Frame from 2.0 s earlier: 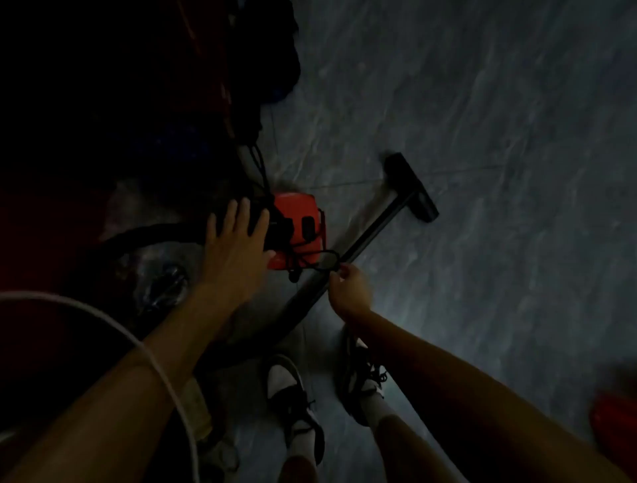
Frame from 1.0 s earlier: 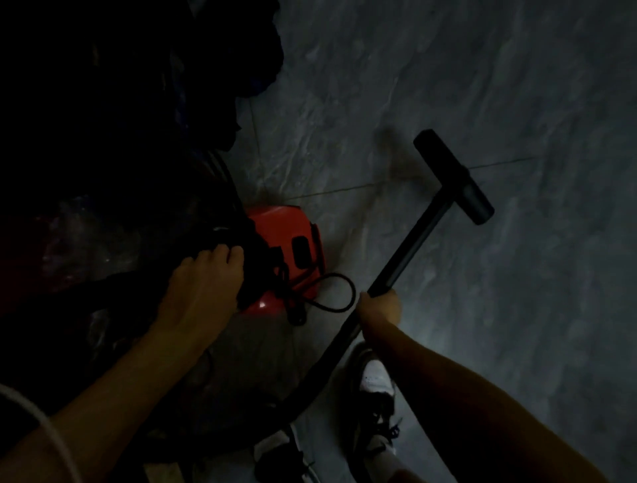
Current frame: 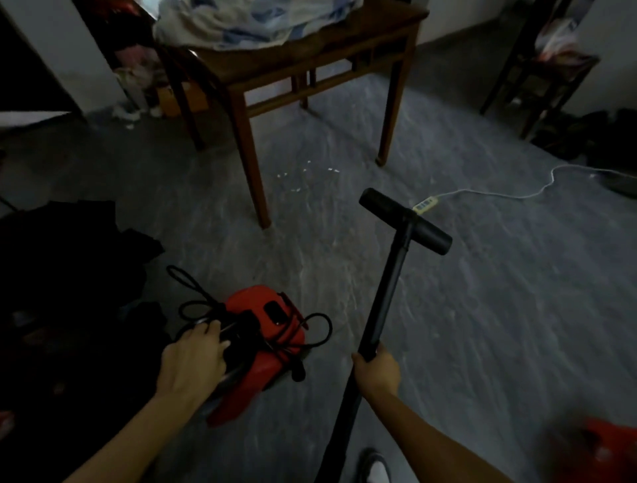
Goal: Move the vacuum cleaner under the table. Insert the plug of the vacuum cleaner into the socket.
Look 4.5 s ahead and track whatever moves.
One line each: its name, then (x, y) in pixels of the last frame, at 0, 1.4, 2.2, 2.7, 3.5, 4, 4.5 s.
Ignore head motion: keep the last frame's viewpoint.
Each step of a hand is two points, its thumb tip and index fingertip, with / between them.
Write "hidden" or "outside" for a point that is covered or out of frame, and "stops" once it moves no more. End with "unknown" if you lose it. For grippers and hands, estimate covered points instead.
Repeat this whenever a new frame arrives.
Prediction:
red vacuum cleaner body: (244, 341) (306, 200) (318, 209) (320, 217) (318, 220) (319, 220) (324, 221)
black vacuum wand with floor nozzle: (385, 294) (356, 167) (348, 195) (350, 203) stops
black power cord with plug: (297, 364) (326, 205) (334, 209) (337, 216) (329, 214) (343, 221) (362, 212)
left hand: (217, 365)/(210, 346) (300, 198)/(290, 199) (319, 206)/(314, 211) (323, 215)/(318, 220) (324, 225)/(314, 220) stops
right hand: (358, 352)/(367, 343) (358, 182)/(360, 183) (356, 205)/(357, 204) (356, 213)/(359, 213) (326, 214)/(324, 210) (341, 208)/(339, 209) (366, 201)/(360, 201)

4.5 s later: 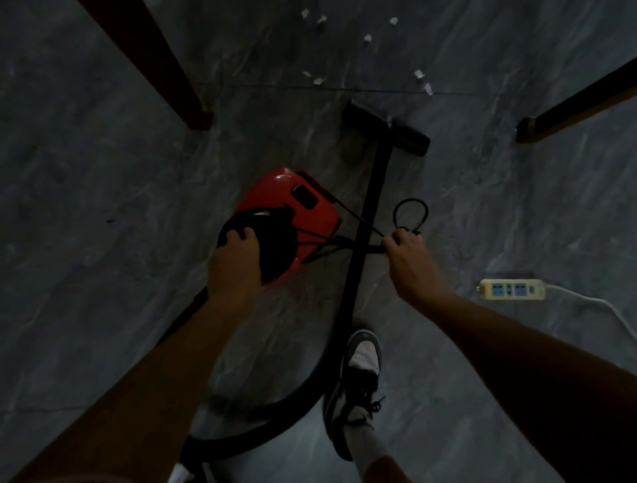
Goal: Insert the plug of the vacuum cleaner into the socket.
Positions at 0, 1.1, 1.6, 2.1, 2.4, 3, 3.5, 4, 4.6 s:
black power cord with plug: (383, 242) (439, 180) (401, 222) (407, 244) (471, 280) (614, 273) outside outside outside
left hand: (244, 258)/(241, 228) (386, 265)/(365, 226) (412, 232)/(412, 246) (405, 243)/(386, 250) (429, 282)/(408, 288) (567, 266)/(550, 244) outside outside outside
right hand: (393, 257)/(385, 242) (412, 188)/(406, 205) (417, 225)/(397, 241) (426, 255)/(432, 277) (495, 279)/(481, 293) outside outside outside outside

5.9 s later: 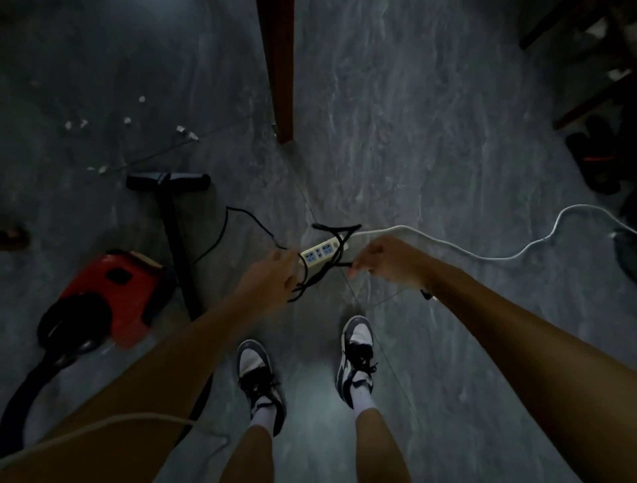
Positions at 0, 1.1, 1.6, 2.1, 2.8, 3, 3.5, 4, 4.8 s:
black power cord with plug: (333, 261) (351, 257) (333, 255) (329, 251) (329, 251) (327, 248) stops
left hand: (295, 276)/(299, 255) (333, 291)/(328, 306) (296, 303)/(293, 309) (319, 255)/(317, 248) (312, 259)/(310, 252) (314, 259)/(313, 251) (314, 259)/(314, 250) (318, 256)/(319, 246) (317, 255)/(317, 246)
right hand: (352, 266)/(351, 276) (356, 249)/(352, 253) (330, 252)/(334, 256) (327, 250)/(332, 253) (329, 252)/(335, 257) (327, 248)/(332, 253) (330, 248)/(334, 256) (327, 245)/(330, 248) (330, 246)/(330, 249)

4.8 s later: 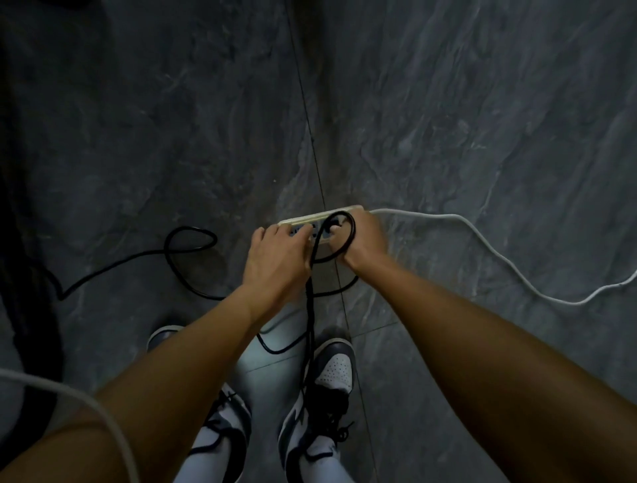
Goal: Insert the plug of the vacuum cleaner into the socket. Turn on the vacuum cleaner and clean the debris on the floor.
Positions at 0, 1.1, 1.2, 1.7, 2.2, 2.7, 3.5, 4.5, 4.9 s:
black vacuum wand with floor nozzle: (12, 259) (12, 259) (12, 259) (12, 259) (12, 259) (12, 259) (12, 259) outside outside
black power cord with plug: (335, 224) (333, 224) (330, 222) (322, 223) (331, 224) stops
left hand: (307, 241)/(310, 221) (303, 253)/(307, 237) (299, 252)/(305, 230) (290, 250)/(292, 221) (253, 268)/(246, 244) unknown
right hand: (334, 227)/(332, 231) (327, 226)/(333, 228) (324, 226)/(329, 226) (324, 224)/(330, 224) (372, 227)/(369, 213) outside outside outside/(5, 230) outside

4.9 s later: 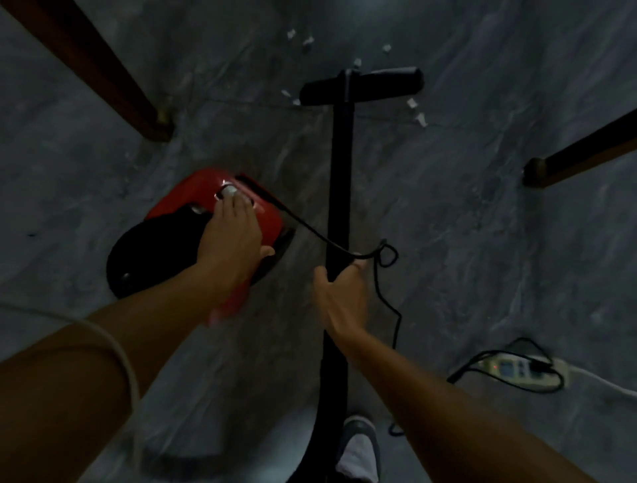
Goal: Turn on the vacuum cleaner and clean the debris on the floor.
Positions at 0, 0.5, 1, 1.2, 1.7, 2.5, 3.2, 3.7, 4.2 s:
black vacuum wand with floor nozzle: (340, 189) (353, 184) (373, 157) (367, 166) (362, 161) (353, 166) (344, 130) (322, 142) (403, 96)
left hand: (271, 248)/(242, 195) (271, 246)/(241, 197) (271, 247)/(243, 198) (271, 238)/(247, 194) (330, 211)/(329, 174) (271, 247)/(234, 195) (294, 154)/(275, 129) (287, 137)/(276, 133) (309, 143)/(300, 139)
right hand: (323, 267)/(347, 255) (339, 252)/(349, 246) (358, 227)/(381, 205) (353, 236)/(376, 215) (341, 228)/(368, 211) (345, 233)/(363, 211) (341, 180)/(348, 166) (325, 202)/(340, 178) (398, 139)/(408, 134)

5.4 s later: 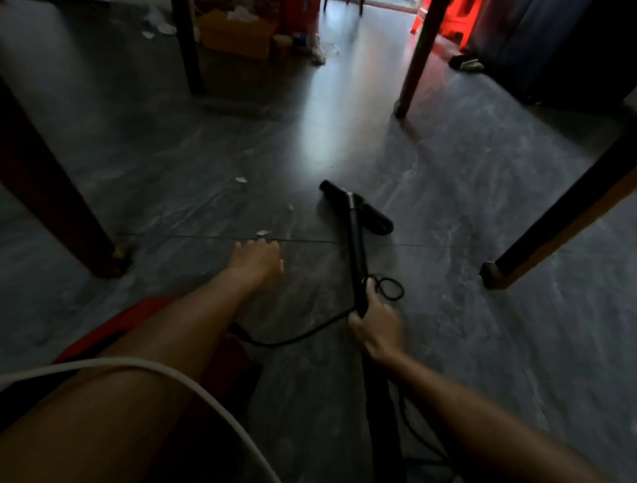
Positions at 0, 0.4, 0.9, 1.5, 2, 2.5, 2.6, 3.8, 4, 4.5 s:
black vacuum wand with floor nozzle: (356, 259) (300, 241) (275, 265) (271, 259) (244, 195) (351, 185) (359, 181) (357, 174) (310, 175) (218, 190)
left hand: (282, 258)/(271, 250) (229, 261)/(218, 255) (227, 268)/(213, 262) (241, 257)/(226, 256) (206, 234)/(187, 208) (303, 233)/(285, 207) (325, 228)/(309, 200) (310, 228)/(295, 218) (289, 228)/(280, 230) (234, 223)/(223, 222)
right hand: (350, 309)/(370, 274) (308, 291)/(317, 255) (309, 337)/(309, 291) (287, 324)/(295, 278) (241, 220)/(285, 202) (330, 220)/(354, 204) (345, 211)/(373, 193) (352, 205)/(360, 198) (319, 208)/(321, 202) (240, 224)/(239, 210)

